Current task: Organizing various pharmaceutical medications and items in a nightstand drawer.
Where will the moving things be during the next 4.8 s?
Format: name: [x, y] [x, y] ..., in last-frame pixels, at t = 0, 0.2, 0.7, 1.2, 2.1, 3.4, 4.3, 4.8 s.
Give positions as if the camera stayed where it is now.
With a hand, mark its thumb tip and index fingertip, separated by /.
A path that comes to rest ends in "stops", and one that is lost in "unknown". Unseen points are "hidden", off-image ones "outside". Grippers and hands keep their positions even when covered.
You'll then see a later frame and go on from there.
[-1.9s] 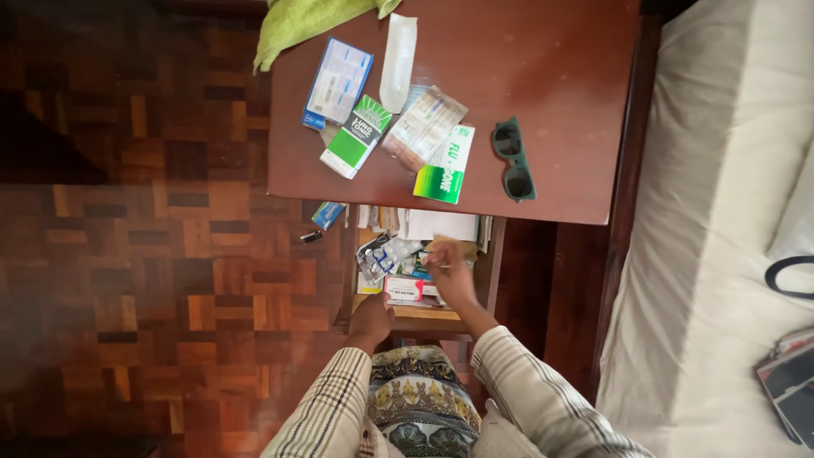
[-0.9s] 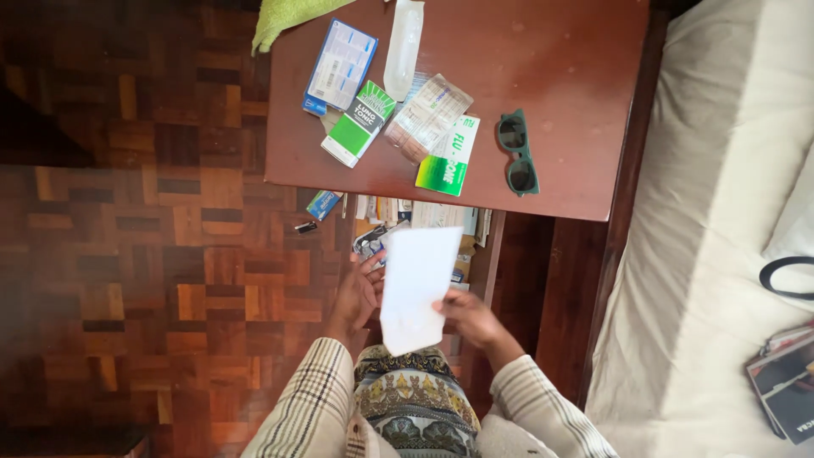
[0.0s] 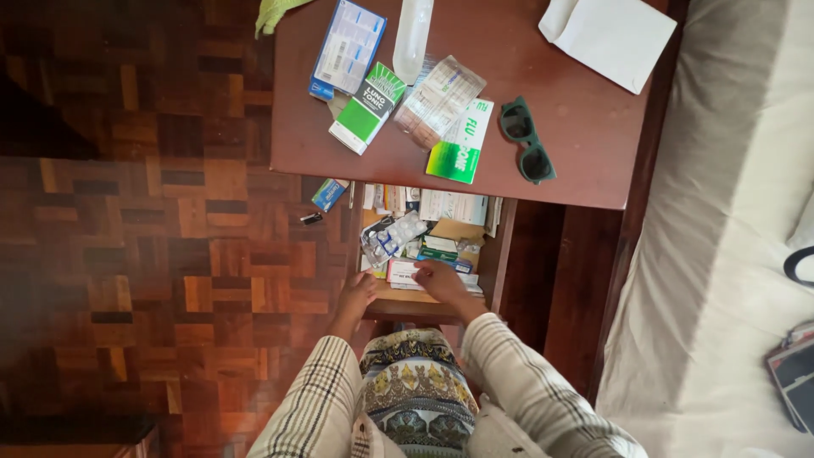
bunch of silver pill blister packs: [393, 238] [393, 238] [382, 241] [389, 290] [326, 277] [437, 256] [493, 53] [483, 48]
left hand: [370, 275]/[373, 271] [366, 275]/[370, 272] [373, 279]/[373, 274] [407, 304]/[405, 289] [353, 287]/[349, 281] [440, 278]/[436, 269] [417, 226]/[386, 196] [371, 263]/[359, 251]
right hand: [415, 275]/[416, 267] [399, 249]/[405, 244] [392, 249]/[397, 261] [410, 301]/[408, 306] [401, 261]/[404, 262] [462, 262]/[458, 256] [485, 60]/[517, 33] [484, 83]/[508, 61]

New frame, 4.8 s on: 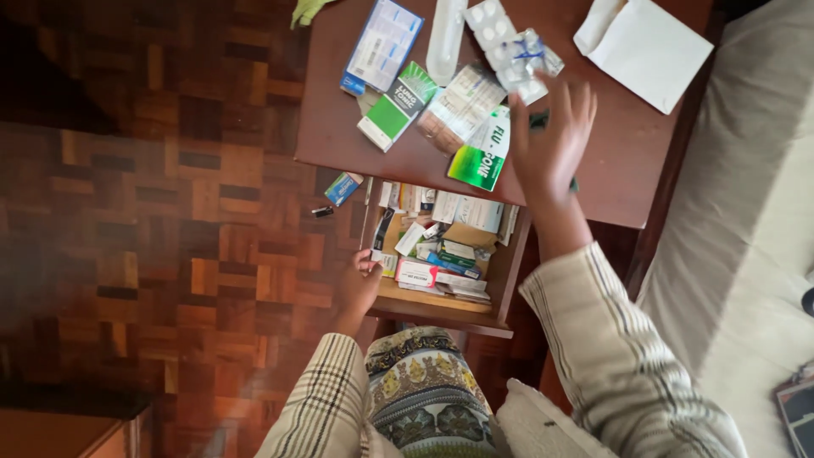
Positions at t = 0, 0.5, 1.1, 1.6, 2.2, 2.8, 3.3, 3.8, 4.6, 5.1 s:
blue Burnova box: [452, 266] [452, 266] [434, 256] [367, 293] [353, 296] [353, 294] [354, 284] [328, 269] [322, 281] [422, 266]
dark green medicine box: [457, 253] [457, 253] [417, 269] [383, 282] [371, 286] [369, 283] hidden hidden hidden hidden
pink and white Prostar box: [417, 274] [417, 274] [417, 274] [417, 274] [417, 274] [402, 275] [384, 275] [352, 294] [346, 308] [450, 312]
small white box with yellow stripe: [385, 265] [385, 265] [385, 265] [385, 265] [385, 265] [385, 265] [385, 265] [385, 265] [368, 270] [529, 238]
left hand: [380, 264]/[369, 251] [384, 281]/[376, 268] [396, 287]/[390, 275] [385, 276]/[383, 273] [372, 280]/[368, 277] [368, 275]/[365, 270] [360, 274]/[366, 256] [341, 288]/[353, 272] [339, 302]/[348, 286] [447, 302]/[449, 274]
right hand: [514, 96]/[540, 77] [446, 285]/[454, 249] [442, 268]/[458, 243] [394, 291]/[391, 274] [413, 280]/[419, 262] [408, 286]/[418, 261] [395, 294]/[400, 269] [394, 305]/[383, 292] [373, 277]/[371, 266] [532, 245]/[546, 225]

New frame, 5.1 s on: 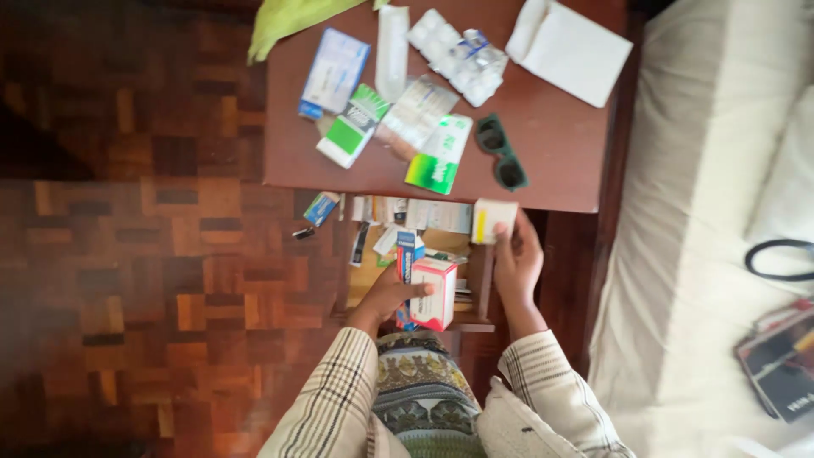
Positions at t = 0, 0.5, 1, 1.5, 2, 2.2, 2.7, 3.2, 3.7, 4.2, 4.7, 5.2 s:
dark green sunglasses: [500, 153] [500, 153] [500, 164] [609, 157] [586, 151] [602, 152] [609, 208] stops
blue Burnova box: [406, 261] [452, 239] [468, 229] [507, 133] [516, 103] [497, 153] stops
pink and white Prostar box: [432, 293] [490, 256] [509, 241] [538, 170] [541, 144] [528, 169] stops
small white box with yellow stripe: [493, 221] [558, 166] stops
left hand: [431, 289]/[430, 265] [484, 245]/[465, 230] [502, 232]/[477, 216] [536, 159]/[495, 146] [537, 137]/[486, 100] [546, 144]/[492, 94] [486, 371]/[467, 333] outside outside outside/[205, 444] [250, 452]/[260, 419] [264, 385]/[274, 359]
right hand: [497, 227]/[508, 210] [539, 164]/[564, 150] [497, 196]/[516, 185] [600, 189]/[602, 179] [567, 188]/[584, 176] [567, 203]/[595, 185] [502, 357]/[513, 316] outside outside outside outside [341, 408]/[335, 388]

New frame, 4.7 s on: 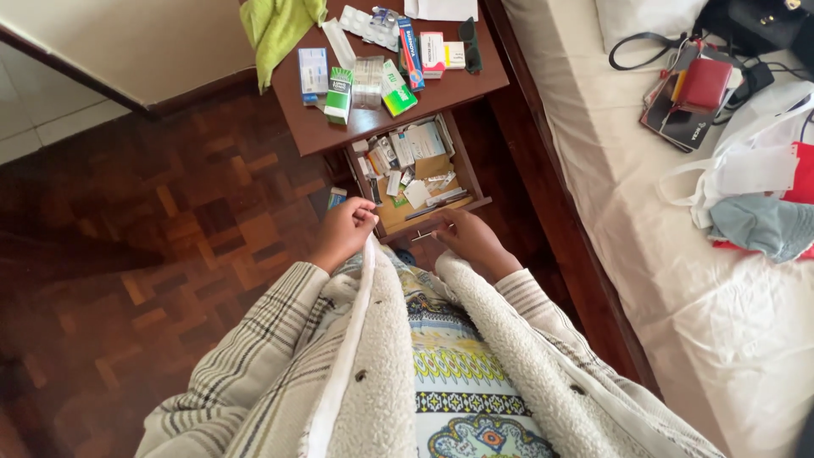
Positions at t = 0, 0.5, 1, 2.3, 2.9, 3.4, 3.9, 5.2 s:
narrow black and white strip: [375, 192] [375, 192] [375, 192] [342, 230] [353, 204] hidden hidden hidden
square white sachet: [416, 193] [416, 193] [416, 193] [416, 193] [409, 206] [404, 203] [393, 199] [398, 190]
left hand: [375, 219]/[373, 208] [366, 215]/[365, 205] [372, 207]/[372, 200] [349, 228]/[350, 228] [357, 227]/[349, 208] [393, 206]/[396, 210] [382, 203]/[383, 201] [387, 193]/[388, 190]
right hand: [436, 237]/[433, 217] [411, 252]/[403, 247] [380, 223]/[388, 223] [406, 205]/[407, 203] [412, 213]/[417, 201] [410, 212]/[410, 205] [411, 211]/[419, 198] [416, 202]/[414, 209]

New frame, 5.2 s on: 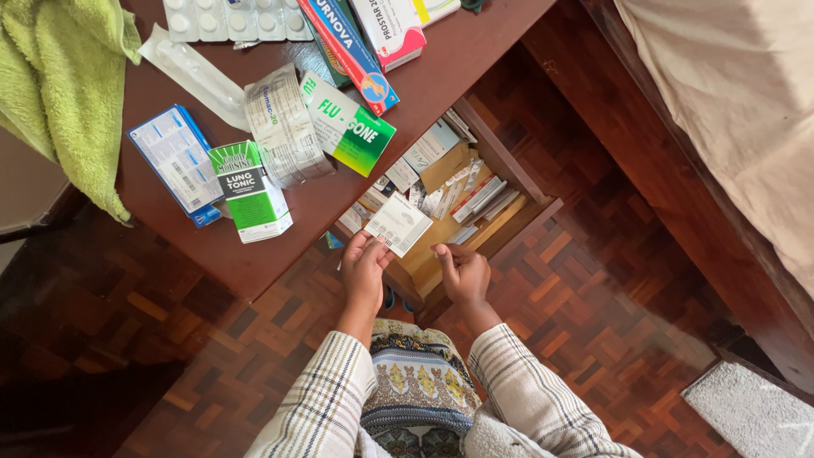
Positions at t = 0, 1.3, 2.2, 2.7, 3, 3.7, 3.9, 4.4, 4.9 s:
square white sachet: [398, 224] [346, 184] [253, 74] stops
small white printed medicine envelope: [463, 234] [463, 234] [463, 234] [423, 250] [417, 254] [404, 266] [403, 267] [387, 265] [377, 258]
small pink paper envelope: hidden hidden hidden hidden hidden hidden hidden [472, 200] [404, 270]
left hand: [380, 239]/[381, 230] [336, 212]/[332, 202] [355, 215]/[347, 175] [408, 253]/[409, 228] [425, 269]/[383, 224] [405, 273]/[418, 257] [400, 273]/[422, 257] [393, 267]/[402, 244] [401, 258]/[409, 248]
right hand: [437, 245]/[437, 246] [421, 255]/[438, 256] [435, 258]/[433, 242] [435, 251]/[436, 252] [431, 250]/[422, 245] [464, 223]/[464, 193] [474, 209]/[472, 189] [465, 210]/[459, 203] [416, 252]/[407, 247]

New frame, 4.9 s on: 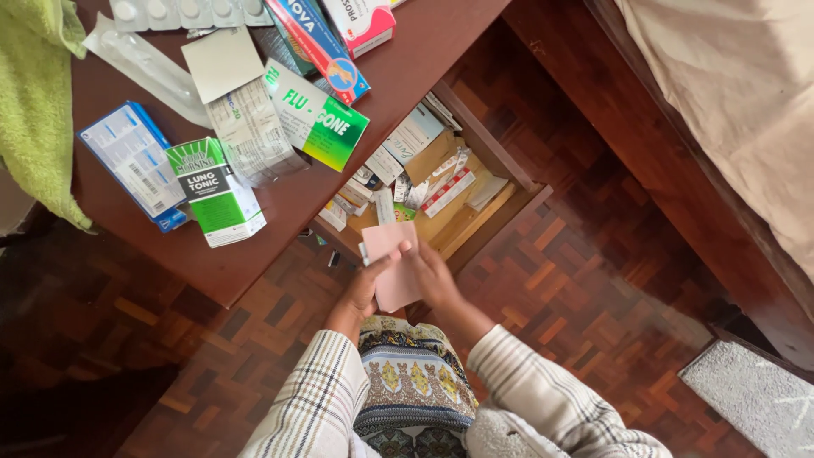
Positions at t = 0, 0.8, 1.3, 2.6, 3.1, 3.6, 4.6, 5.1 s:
small white printed medicine envelope: [365, 254] [373, 252] [378, 250] [360, 269] [316, 244] [232, 198] [215, 42] [188, 49]
small pink paper envelope: [394, 265] [375, 269] [382, 238] [351, 259] [351, 269] [319, 207] [220, 14] outside
flat red and white packet: [448, 192] [450, 195] [404, 234] [367, 257] [353, 266] [79, 276] hidden hidden
plain square white sachet: [487, 192] [487, 192] [487, 192] [438, 208] [397, 251] [361, 172] [285, 97] [257, 80]
left hand: [391, 253]/[400, 242] [383, 274]/[392, 241] [407, 259]/[382, 227] [376, 263]/[377, 237] [365, 252]/[377, 234] [273, 195]/[234, 160] [282, 62]/[158, 11] [363, 236]/[361, 233]
right hand: [406, 247]/[398, 242] [437, 195]/[459, 196] [411, 257]/[407, 234] [445, 207]/[441, 199] [412, 235]/[408, 225] [394, 156]/[399, 115] [415, 241]/[422, 227] [377, 228]/[402, 210]

